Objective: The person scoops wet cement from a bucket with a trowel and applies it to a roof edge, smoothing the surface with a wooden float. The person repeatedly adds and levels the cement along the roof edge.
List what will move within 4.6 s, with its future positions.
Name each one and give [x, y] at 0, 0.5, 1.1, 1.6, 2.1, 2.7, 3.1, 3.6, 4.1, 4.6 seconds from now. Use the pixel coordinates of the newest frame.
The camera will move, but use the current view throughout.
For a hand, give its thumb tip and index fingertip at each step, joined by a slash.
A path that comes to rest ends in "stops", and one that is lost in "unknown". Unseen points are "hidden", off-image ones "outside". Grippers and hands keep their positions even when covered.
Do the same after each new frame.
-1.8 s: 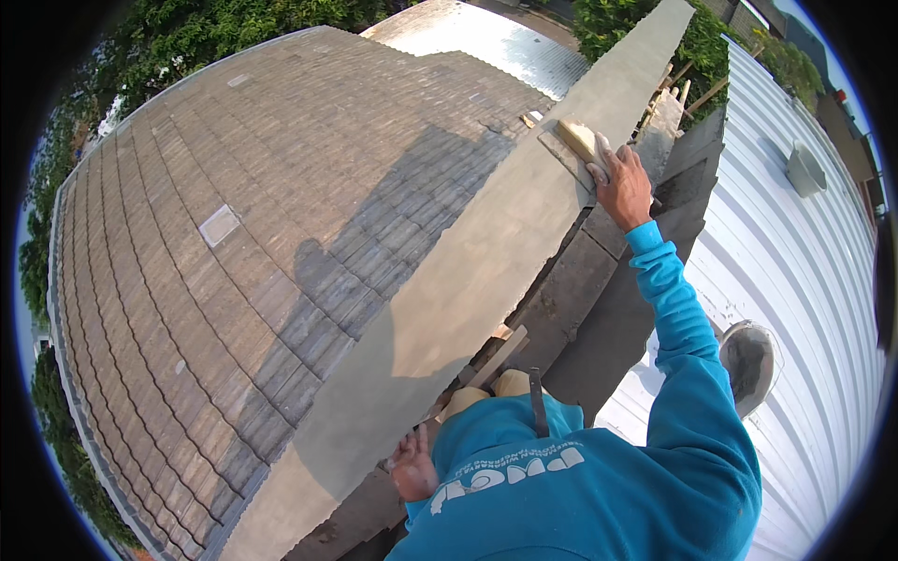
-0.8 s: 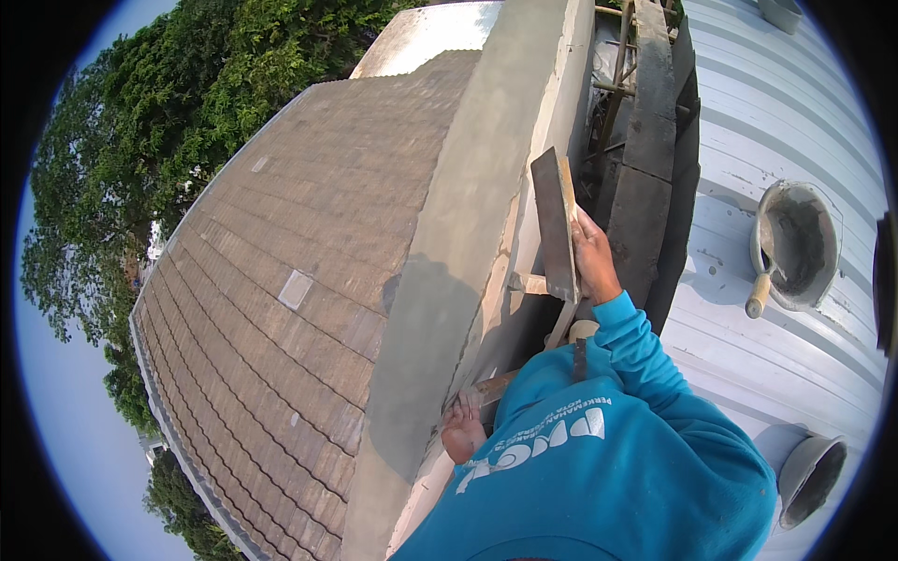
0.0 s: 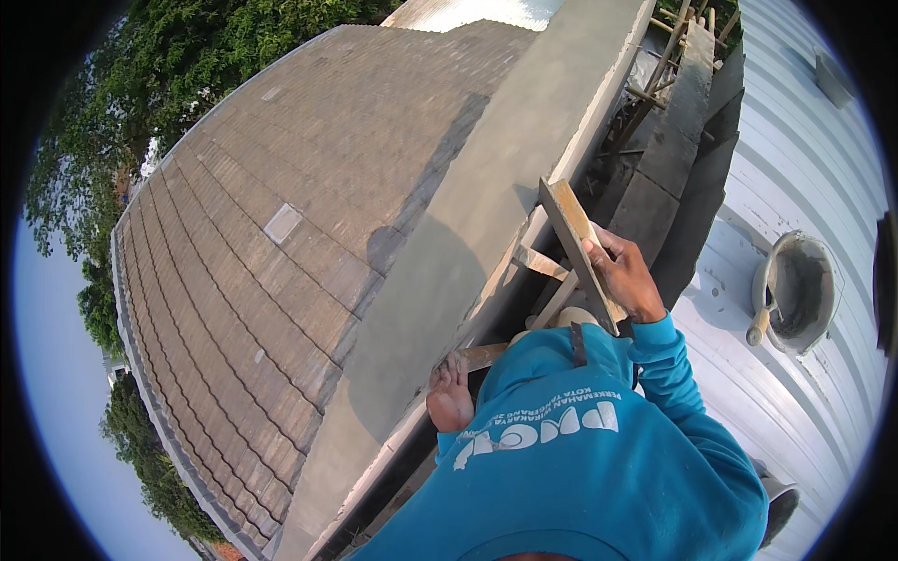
wooden plastering float: [584, 255] [622, 231] [564, 236] [545, 186] [534, 155] [542, 136] [535, 112] [507, 162] [571, 55] [494, 246]
left hand: [444, 379]/[442, 362] [446, 376]/[448, 364] [452, 378]/[449, 367] [452, 380]/[451, 372] [451, 380]/[449, 368] [448, 381]/[449, 366] [455, 382]/[450, 372] [454, 382]/[454, 375] [449, 386]/[448, 367] [459, 381]/[448, 364]
right hand: [583, 241]/[579, 224] [642, 224]/[623, 202] [584, 237]/[573, 187] [557, 188]/[548, 148] [549, 162]/[538, 126] [546, 141]/[549, 112] [541, 128]/[542, 97] [529, 174]/[516, 138] [562, 55]/[573, 31] [511, 252]/[489, 214]

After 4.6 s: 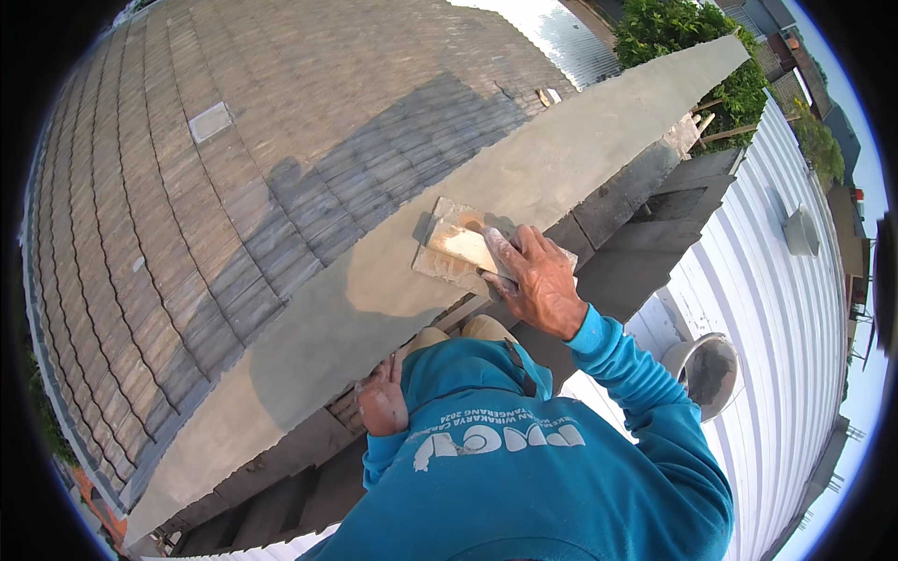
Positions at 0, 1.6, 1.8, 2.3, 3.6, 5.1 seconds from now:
wooden plastering float: [484, 254] [434, 267] [447, 300] [718, 352] [721, 373] [660, 99]
left hand: [383, 376]/[372, 353] [371, 371]/[372, 352] [350, 367]/[355, 348] [346, 341]/[349, 324] unknown
right hand: [497, 266]/[497, 221] [467, 234]/[475, 198] [452, 310]/[445, 260] [712, 334]/[712, 338] [719, 369]/[723, 373] [664, 100]/[674, 91]

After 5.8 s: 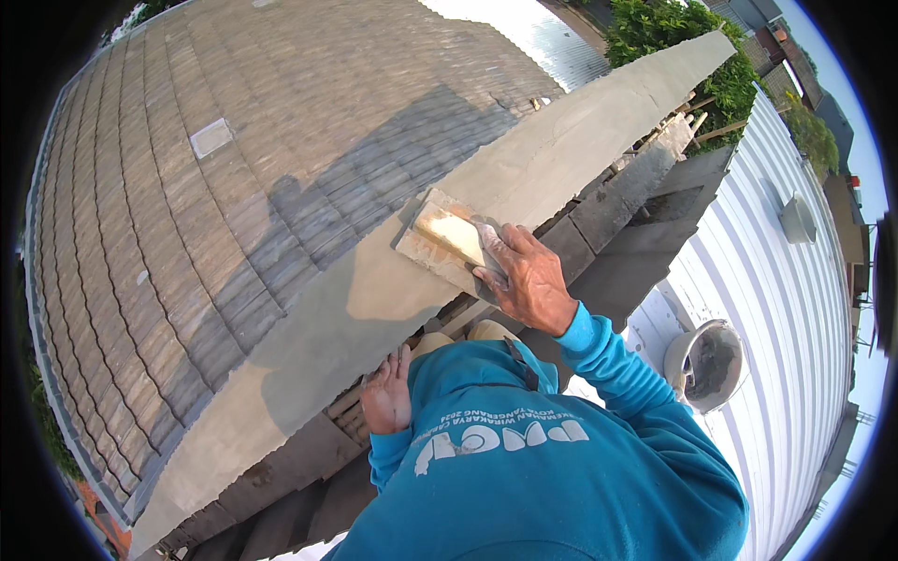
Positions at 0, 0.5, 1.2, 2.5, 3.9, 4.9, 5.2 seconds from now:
wooden plastering float: [460, 247] [650, 97] [517, 169] [414, 275] [580, 129] [568, 270] [570, 303]
left hand: [385, 374]/[380, 356] [383, 372]/[374, 348] [386, 373]/[375, 349] [375, 369]/[377, 351] [382, 377]/[378, 354] [483, 371]/[473, 329] [563, 372]/[549, 332]
right hand: [484, 274]/[486, 229] [651, 96]/[659, 95] [529, 177]/[537, 146] [421, 286]/[422, 236] [570, 122]/[595, 130] [589, 272]/[564, 257] [579, 301]/[555, 281]

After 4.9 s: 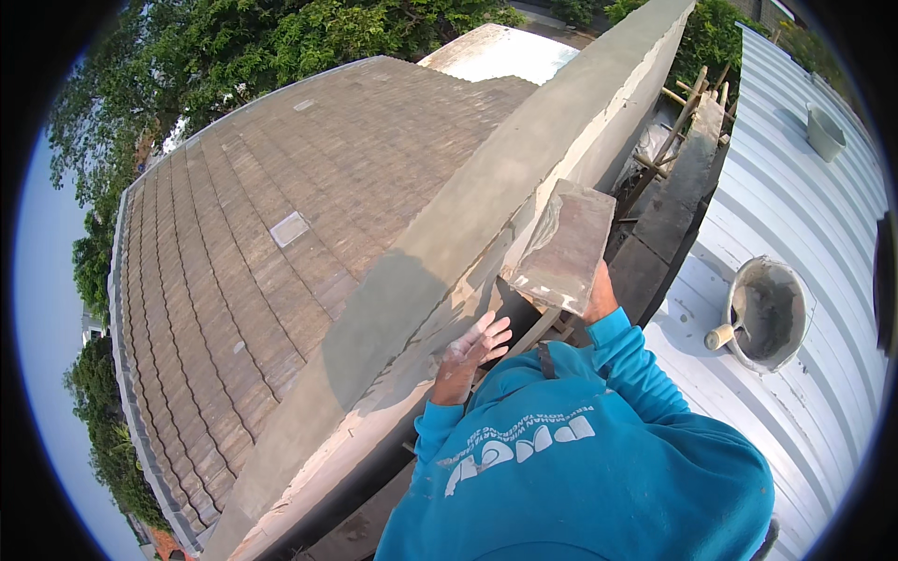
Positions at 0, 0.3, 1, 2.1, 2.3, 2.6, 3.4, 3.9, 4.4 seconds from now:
wooden plastering float: [564, 245] [567, 271] [507, 250] [759, 298] [750, 289] [744, 265] [545, 209] [537, 218] [588, 159]
steel trowel with wooden handle: [734, 330] [734, 330] [734, 330] [740, 349] [725, 332] [755, 340] [655, 262] [571, 213] [499, 314]
left hand: [490, 340]/[490, 315] [566, 332]/[550, 300] [497, 296]/[483, 282] [737, 296]/[752, 285] [732, 288]/[741, 279] [715, 272]/[718, 243] [544, 256]/[536, 238] [533, 262]/[534, 236] [470, 317]/[481, 311]
right hand: [582, 241]/[559, 236] [582, 271]/[557, 259] [721, 341]/[703, 322] [717, 390]/[697, 390] [703, 373]/[684, 373] [741, 362]/[729, 360] [685, 230]/[660, 216] [587, 202]/[558, 201] [557, 168]/[531, 169]

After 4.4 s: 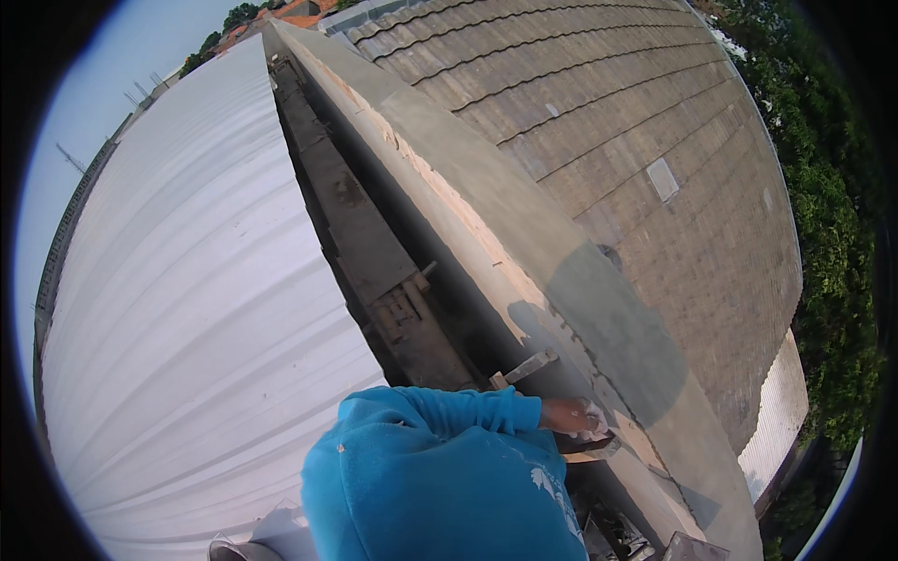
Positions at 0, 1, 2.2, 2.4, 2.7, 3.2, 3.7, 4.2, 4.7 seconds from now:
wooden plastering float: [695, 548] outside [734, 523] [720, 499] [672, 434] [729, 525] [681, 435] [738, 546] [709, 477]
left hand: [603, 427]/[601, 432] [541, 314]/[520, 296] [538, 313]/[518, 299] [532, 300]/[527, 301] [532, 298]/[539, 301] [525, 299]/[529, 296] [518, 290]/[524, 286] [519, 293]/[524, 291] [528, 308]/[535, 305]
right hand: [699, 522]/[705, 499] outside [745, 514]/[735, 533] [733, 485]/[722, 509] [678, 421]/[686, 442] [738, 515]/[731, 529] [679, 437]/[700, 436] [743, 540]/[748, 553] [716, 472]/[727, 484]

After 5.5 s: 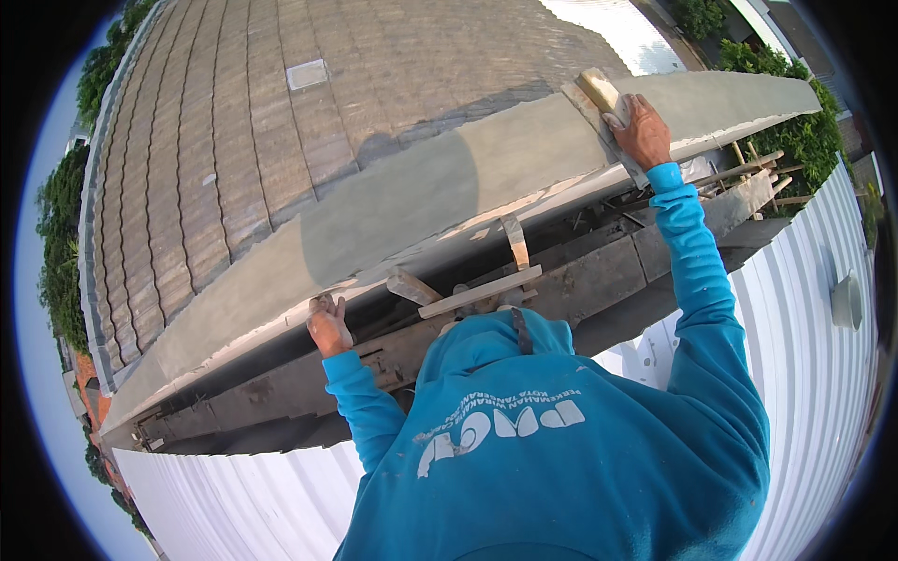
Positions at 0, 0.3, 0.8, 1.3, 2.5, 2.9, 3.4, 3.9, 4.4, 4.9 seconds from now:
wooden plastering float: [608, 122] [717, 109] [475, 161] [264, 314] [297, 257] [197, 333] [170, 349] [158, 349] [172, 350] [203, 325]
left hand: [319, 299]/[322, 293] [322, 305]/[321, 295] [345, 304]/[332, 286] [359, 296]/[348, 280] [365, 278]/[323, 283] [367, 271]/[323, 283] [339, 283]/[329, 291] [343, 293]/[326, 304] [360, 273]/[331, 284] [361, 266]/[326, 279]
right hand: [609, 115]/[627, 99] [711, 101]/[731, 100] [464, 157]/[483, 125] [258, 320]/[249, 297] [313, 243]/[281, 255] [199, 332]/[186, 339] [171, 352]/[159, 353] [160, 356]/[152, 352] [173, 351]/[164, 351] [205, 326]/[191, 324]

